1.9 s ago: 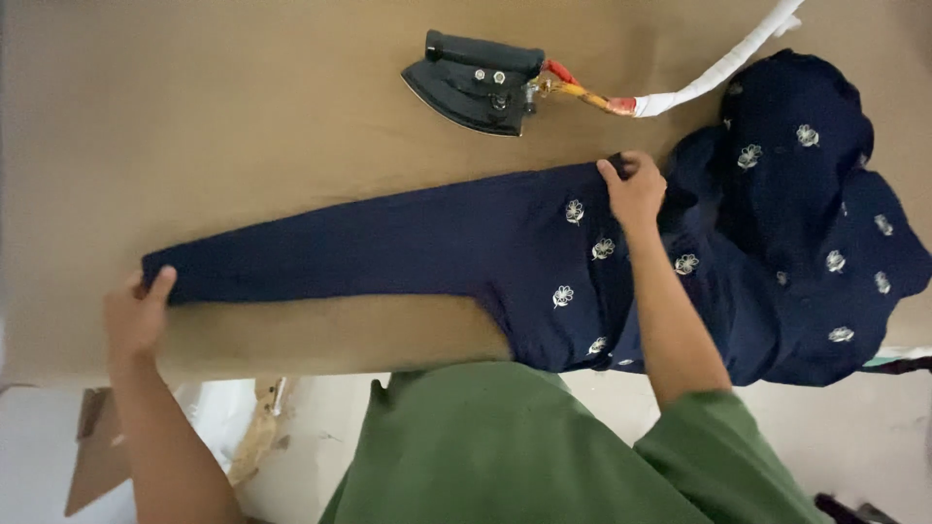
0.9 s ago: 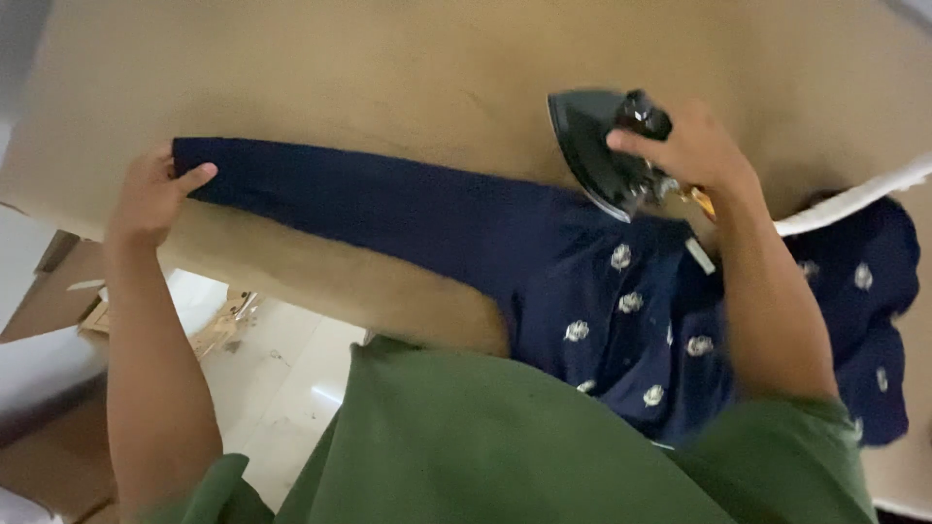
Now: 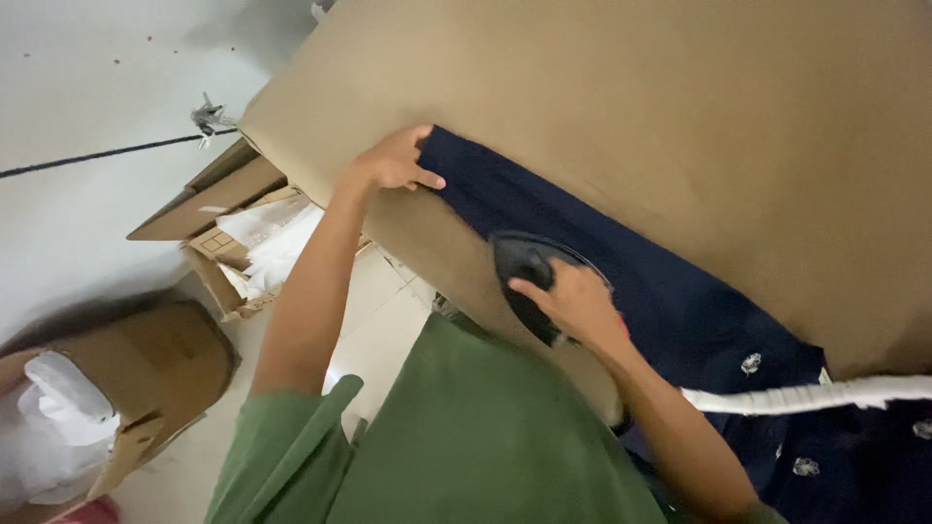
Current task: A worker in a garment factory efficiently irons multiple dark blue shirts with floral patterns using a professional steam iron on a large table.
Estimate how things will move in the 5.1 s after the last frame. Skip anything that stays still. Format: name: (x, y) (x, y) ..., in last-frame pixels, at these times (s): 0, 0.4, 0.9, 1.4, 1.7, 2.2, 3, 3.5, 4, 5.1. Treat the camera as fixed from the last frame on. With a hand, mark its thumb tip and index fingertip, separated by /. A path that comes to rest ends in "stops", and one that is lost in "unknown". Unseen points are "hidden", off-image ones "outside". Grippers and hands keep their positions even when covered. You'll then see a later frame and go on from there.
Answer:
black steam iron: (546, 285) (446, 170) (455, 179) (578, 234) (615, 263) (748, 285) (762, 158) stops
navy floral shirt: (721, 378) (728, 405) (728, 405) (728, 405) (728, 405) (728, 405) (666, 394) (635, 428) (482, 406) (538, 239)
left hand: (451, 186)/(437, 133) (387, 80)/(378, 64) (459, 81)/(462, 86) (519, 181)/(520, 153) (511, 193)/(510, 155) (527, 180)/(535, 155) (630, 259)/(626, 249) (521, 229)/(513, 221) (224, 115)/(185, 134) (371, 198)/(343, 175)
right hand: (517, 287)/(552, 291) (396, 157)/(436, 152) (415, 142)/(434, 125) (569, 198)/(591, 217) (607, 241)/(628, 262) (767, 257)/(787, 280) (796, 347)/(807, 342) outside outside (619, 377)/(636, 393)

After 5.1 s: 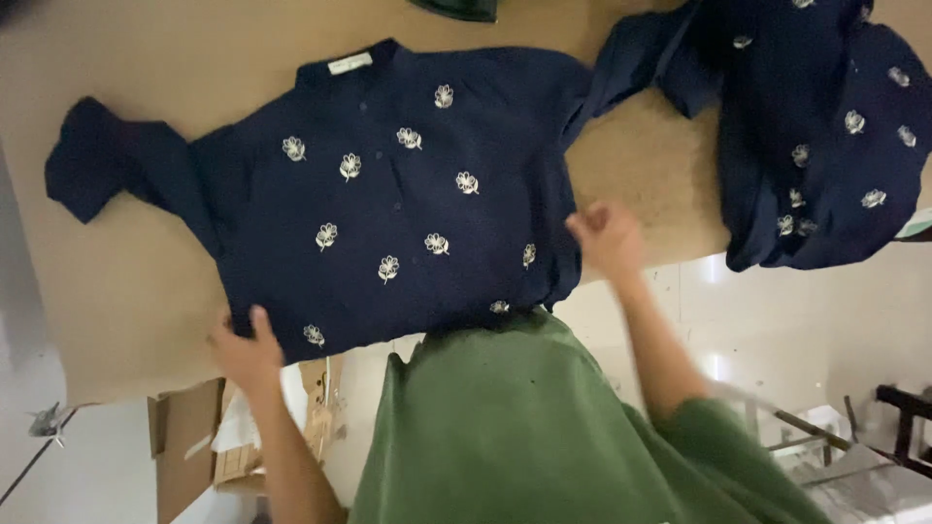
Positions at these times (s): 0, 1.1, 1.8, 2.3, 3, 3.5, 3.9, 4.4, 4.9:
black steam iron: (459, 9) (459, 9) (459, 9) outside (335, 72) (412, 97) (420, 215) (354, 181) (340, 278)
navy floral shirt: (400, 204) (399, 220) (397, 204) (391, 193) (362, 191) (405, 227) (402, 220) (383, 215) (393, 199)
left hand: (259, 308)/(225, 315) (248, 307)/(209, 310) (325, 108)/(312, 95) (323, 98)/(297, 88) (255, 92)/(249, 105) (388, 148)/(372, 120) (390, 121)/(372, 116) (275, 109)/(272, 129) (272, 102)/(265, 108)
right hand: (567, 222)/(591, 217) (601, 224)/(621, 206) (394, 85)/(392, 79) outside (262, 66)/(305, 52) (383, 83)/(410, 94) (367, 203)/(396, 192) (301, 184)/(334, 171) (296, 324)/(323, 296)

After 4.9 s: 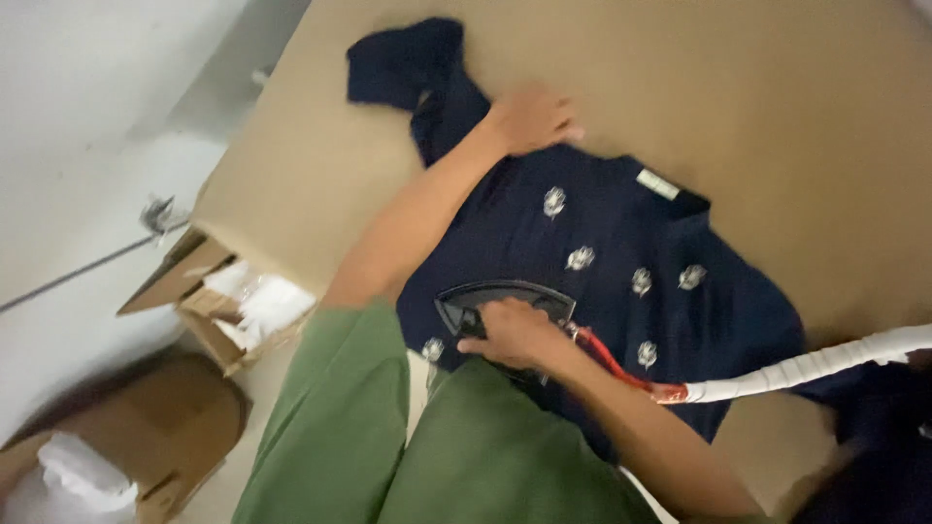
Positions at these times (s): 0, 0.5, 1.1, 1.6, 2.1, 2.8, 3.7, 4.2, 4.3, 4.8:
black steam iron: (507, 323) (423, 280) (653, 423) (695, 453) (766, 473) (650, 372) (815, 434) stops
navy floral shirt: (597, 298) (586, 319) (586, 319) (565, 308) (590, 314) (598, 308) (541, 288) (637, 253) (679, 207) (733, 175)
left hand: (581, 136)/(563, 126) (450, 212)/(464, 201) (591, 388)/(587, 383) (766, 354)/(776, 328) (733, 272)/(731, 242) (752, 254)/(718, 234) (583, 184)/(553, 156) (686, 46)/(647, 44) outside (781, 254)/(786, 197)
right hand: (458, 345)/(486, 329) (364, 299)/(399, 282) (654, 420)/(656, 415) (717, 449)/(721, 444) (796, 480)/(794, 470) (620, 387)/(635, 380) (822, 368)/(875, 364) (853, 193)/(858, 196) (916, 145)/(929, 147) (892, 325)/(893, 336)

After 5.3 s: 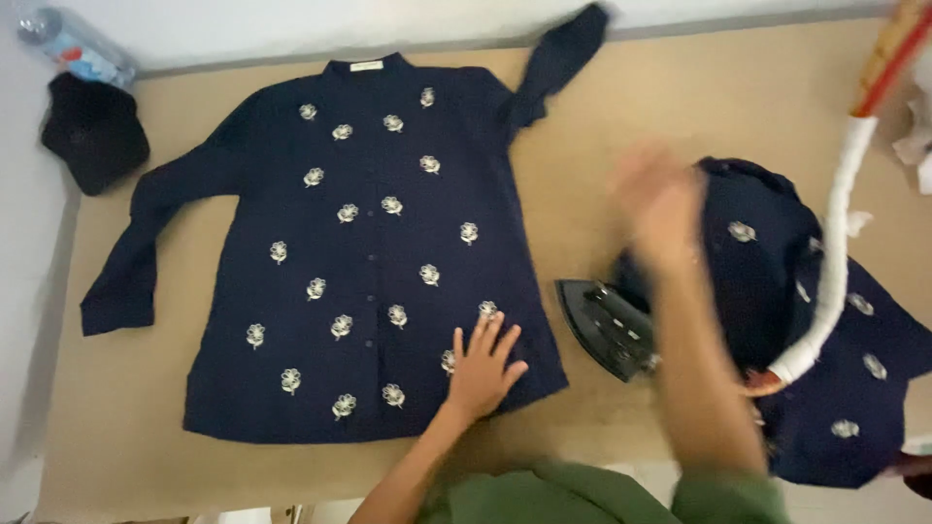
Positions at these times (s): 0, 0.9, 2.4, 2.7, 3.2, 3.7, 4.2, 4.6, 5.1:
black steam iron: (609, 327) (609, 327) (551, 384) (470, 398) (477, 440) (387, 245) (387, 242) (358, 404) (304, 429)
navy floral shirt: (373, 255) (370, 258) (398, 260) (398, 260) (398, 260) (398, 260) (398, 260) (398, 260) (379, 250)
left hand: (527, 364)/(517, 329) (535, 356)/(522, 323) (452, 418)/(438, 390) (382, 438)/(375, 419) (379, 410)/(378, 394) (380, 412)/(379, 401) (378, 428)/(378, 418) (271, 420)/(280, 422) (197, 405)/(185, 421)
right hand: (683, 166)/(661, 155) (559, 382)/(573, 381) (521, 383)/(535, 360) (420, 421)/(437, 386) (437, 481)/(450, 434) (344, 218)/(365, 228) (351, 214)/(371, 222) (293, 415)/(330, 387) (229, 449)/(269, 404)

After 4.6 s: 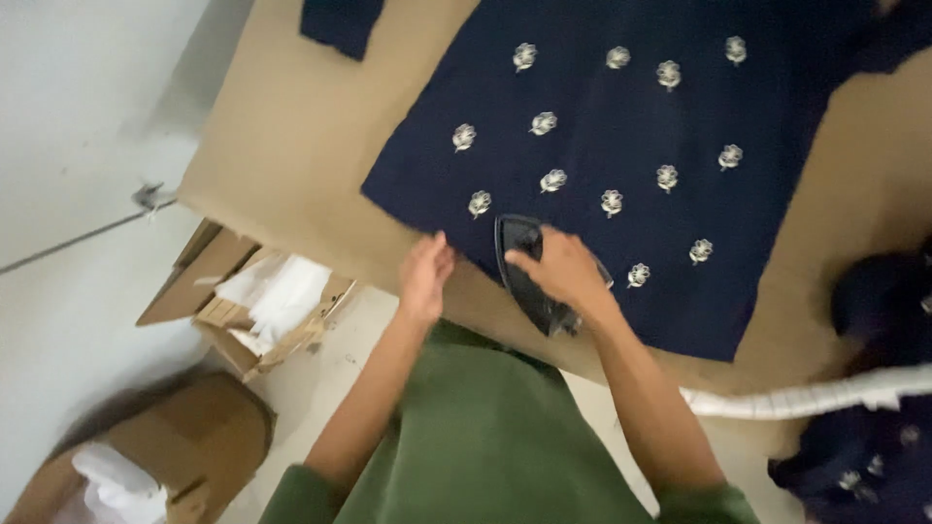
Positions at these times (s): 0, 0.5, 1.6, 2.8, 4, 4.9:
black steam iron: (548, 274) (483, 266) (454, 178) (483, 214) (494, 206) (670, 303)
navy floral shirt: (612, 131) (633, 128) (612, 23) (618, 97) (621, 113) (621, 113)
left hand: (444, 238)/(440, 243) (388, 186)/(364, 194) outside (463, 31)/(455, 35) (468, 101)/(473, 90) (536, 195)/(531, 177)
right hand: (509, 254)/(538, 244) (430, 250)/(466, 226) (428, 125)/(451, 133) (465, 149)/(498, 174) (469, 156)/(501, 166) (672, 273)/(679, 283)

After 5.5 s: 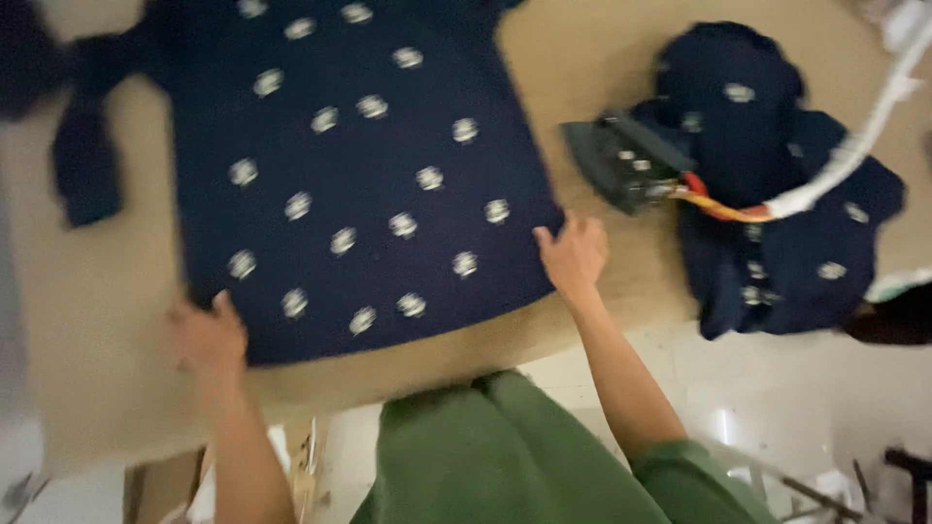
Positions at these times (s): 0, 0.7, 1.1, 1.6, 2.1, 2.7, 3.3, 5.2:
navy floral shirt: (357, 153) (390, 371) (357, 359) outside outside outside outside hidden
crumpled navy floral shirt: (765, 175) (765, 175) (765, 175) (765, 175) (765, 175) (765, 175) (765, 175) (639, 190)
left hand: (220, 297)/(181, 307) (223, 424)/(201, 409) (251, 342)/(244, 337) outside outside outside (703, 480)/(704, 468) (503, 262)/(500, 234)
right hand: (539, 229)/(571, 213) (503, 354)/(515, 340) (501, 365)/(519, 358) outside outside outside outside (613, 249)/(596, 218)

